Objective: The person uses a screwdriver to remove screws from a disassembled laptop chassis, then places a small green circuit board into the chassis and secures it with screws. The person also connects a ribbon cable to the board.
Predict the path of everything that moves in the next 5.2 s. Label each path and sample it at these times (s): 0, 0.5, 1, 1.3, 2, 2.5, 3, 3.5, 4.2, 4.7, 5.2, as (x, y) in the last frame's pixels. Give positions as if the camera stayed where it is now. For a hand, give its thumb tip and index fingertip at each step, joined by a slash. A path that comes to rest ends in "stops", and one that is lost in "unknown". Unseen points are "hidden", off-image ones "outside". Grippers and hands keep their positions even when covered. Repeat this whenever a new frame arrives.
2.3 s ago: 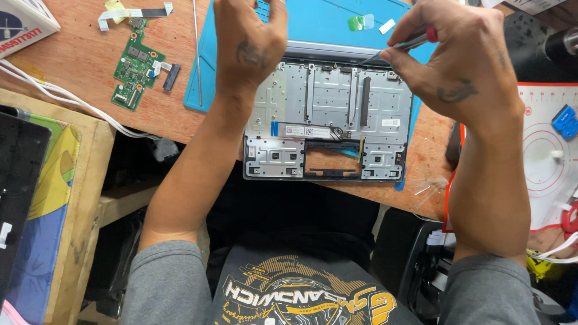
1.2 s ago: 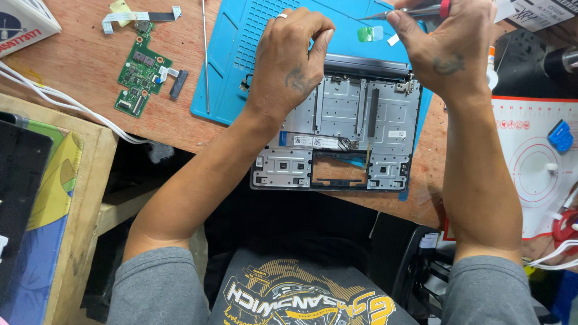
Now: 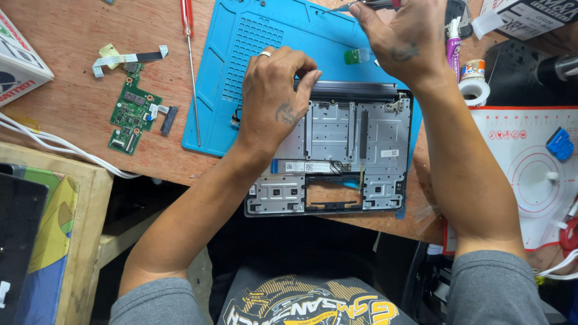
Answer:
silver precision screwdriver with red cap: (368, 5) (411, 31) (437, 57) (432, 56) (439, 65) (431, 74) (425, 78) (411, 95) (404, 98) (396, 100) (405, 91)
left hand: (320, 73)/(313, 73) (321, 71)/(309, 71) (334, 24)/(326, 10) (365, 65)/(355, 49) (370, 65)/(364, 64) (367, 74)/(358, 72) (368, 83)/(359, 82) (343, 113)/(338, 80) (348, 114)/(339, 78) stops
right hand: (360, 13)/(366, 6) (398, 38)/(411, 33) (420, 58)/(442, 52) (418, 58)/(443, 48) (430, 72)/(447, 61) (424, 79)/(441, 72) (408, 81)/(432, 73) (395, 97)/(418, 91) (388, 100)/(404, 94) (383, 105)/(394, 92) (368, 92)/(394, 68)

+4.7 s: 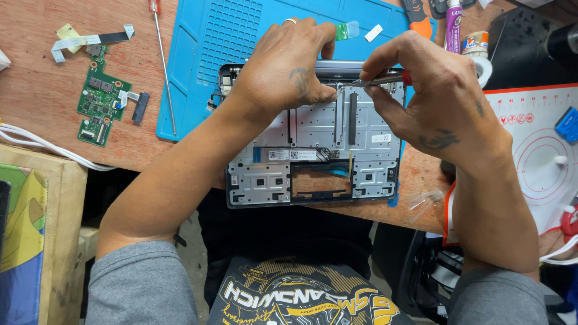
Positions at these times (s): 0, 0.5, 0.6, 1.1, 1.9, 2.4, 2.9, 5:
silver precision screwdriver with red cap: (379, 80) (389, 69) (380, 66) (379, 75) (340, 83) hidden hidden hidden
left hand: (333, 96)/(322, 57) (333, 95)/(325, 54) (333, 94)/(324, 54) (331, 95)/(321, 55) (326, 93)/(314, 59) (323, 91)/(311, 62) (303, 44)/(292, 35) unknown
right hand: (366, 86)/(376, 71) (349, 72)/(376, 43) (357, 73)/(381, 47) (356, 75)/(372, 68) (367, 73)/(379, 82) (361, 82)/(358, 82) (348, 97)/(353, 77) (350, 92)/(361, 90)

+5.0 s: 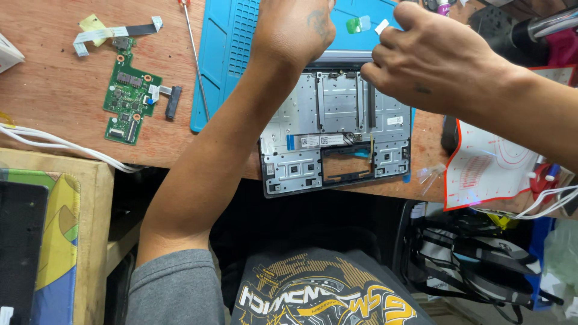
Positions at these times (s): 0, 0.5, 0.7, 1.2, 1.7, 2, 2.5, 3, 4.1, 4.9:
silver precision screwdriver with red cap: hidden hidden hidden hidden hidden hidden (465, 56) (436, 91) (424, 82) (420, 88)
small green circuit board: (130, 95) (130, 95) (130, 95) (130, 95) (130, 95) (130, 95) (130, 95) (130, 95) (108, 64) (130, 89)
right hand: (390, 70)/(402, 68) (384, 76)/(399, 61) (392, 70)/(392, 64) (377, 72)/(401, 64) (397, 71)/(400, 65) (375, 72)/(397, 63) (460, 63)/(469, 56) (429, 94)/(438, 82) (421, 95)/(430, 85) (417, 98)/(426, 88)

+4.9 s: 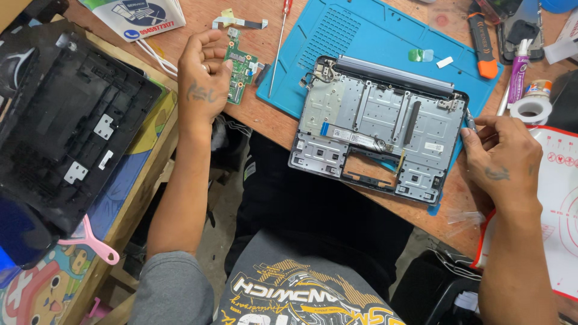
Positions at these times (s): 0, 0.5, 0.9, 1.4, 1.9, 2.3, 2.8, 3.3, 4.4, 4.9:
silver precision screwdriver with red cap: (472, 126) (470, 121) (464, 123) (466, 123) (466, 124) (465, 124) (465, 123) (468, 122) (445, 126) (445, 126)
small green circuit board: (238, 70) (246, 67) (317, 105) (322, 108) (318, 108) (317, 100) (318, 98) (322, 105) (326, 110) (321, 106)
left hand: (230, 62)/(219, 33) (239, 63)/(228, 33) (311, 105)/(299, 57) (318, 111)/(308, 66) (311, 107)/(308, 70) (312, 98)/(306, 64) (312, 97)/(309, 68) (313, 100)/(312, 82) (310, 97)/(299, 88) (305, 115)/(296, 101)
right hand: (467, 135)/(480, 128) (467, 132)/(479, 128) (461, 134)/(473, 126) (460, 131)/(474, 126) (460, 132)/(474, 127) (460, 133)/(473, 127) (462, 133)/(475, 126) (463, 131)/(476, 126) (330, 128)/(333, 93) (330, 119)/(329, 89)

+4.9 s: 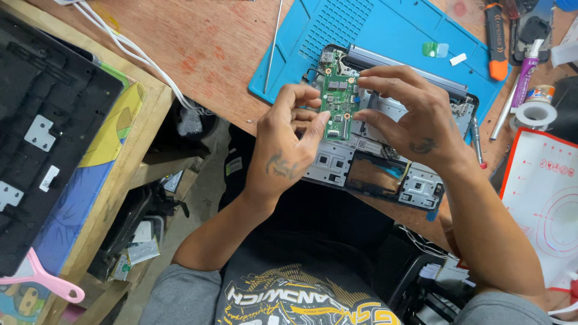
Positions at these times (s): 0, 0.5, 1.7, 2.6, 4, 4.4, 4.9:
small green circuit board: (337, 98) (337, 95) (351, 92) (337, 96) (330, 97) stops
left hand: (327, 114)/(316, 95) (329, 122)/(317, 98) (322, 84)/(313, 51) (341, 33)/(347, 27) (333, 147)/(327, 115) (333, 144)/(326, 113) (335, 146)/(319, 100)
right hand: (354, 119)/(358, 83) (351, 121)/(358, 86) (370, 111)/(380, 74) (353, 118)/(362, 85) (345, 120)/(353, 89) (344, 119)/(352, 91) (344, 121)/(349, 93)

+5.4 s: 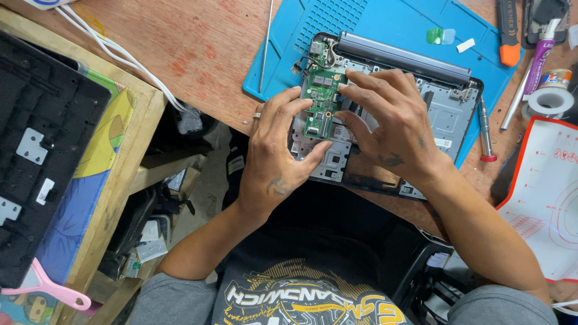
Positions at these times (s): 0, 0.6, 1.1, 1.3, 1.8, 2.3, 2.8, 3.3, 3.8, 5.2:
silver precision screwdriver with red cap: (485, 132) (485, 132) (485, 132) (485, 132) (485, 132) (485, 132) (485, 132) (485, 132) (485, 132) (557, 121)
small green circuit board: (321, 94) (327, 93) (329, 90) (327, 88) (325, 90) (325, 91) (326, 94) (327, 94) (325, 102) (338, 109)
left hand: (328, 145)/(309, 100) (330, 142)/(313, 111) (333, 139)/(318, 112) (332, 135)/(318, 106) (323, 139)/(313, 111) (323, 139)/(311, 110) (323, 142)/(313, 116) (321, 141)/(314, 122) (324, 154)/(315, 141) (324, 67)/(327, 58)
right hand: (339, 118)/(343, 87) (344, 114)/(349, 85) (344, 115)/(348, 87) (342, 115)/(345, 87) (338, 118)/(342, 92) (340, 117)/(345, 93) (341, 118)/(346, 94) (343, 116)/(346, 93) (345, 128)/(344, 104) (553, 137)/(556, 126)

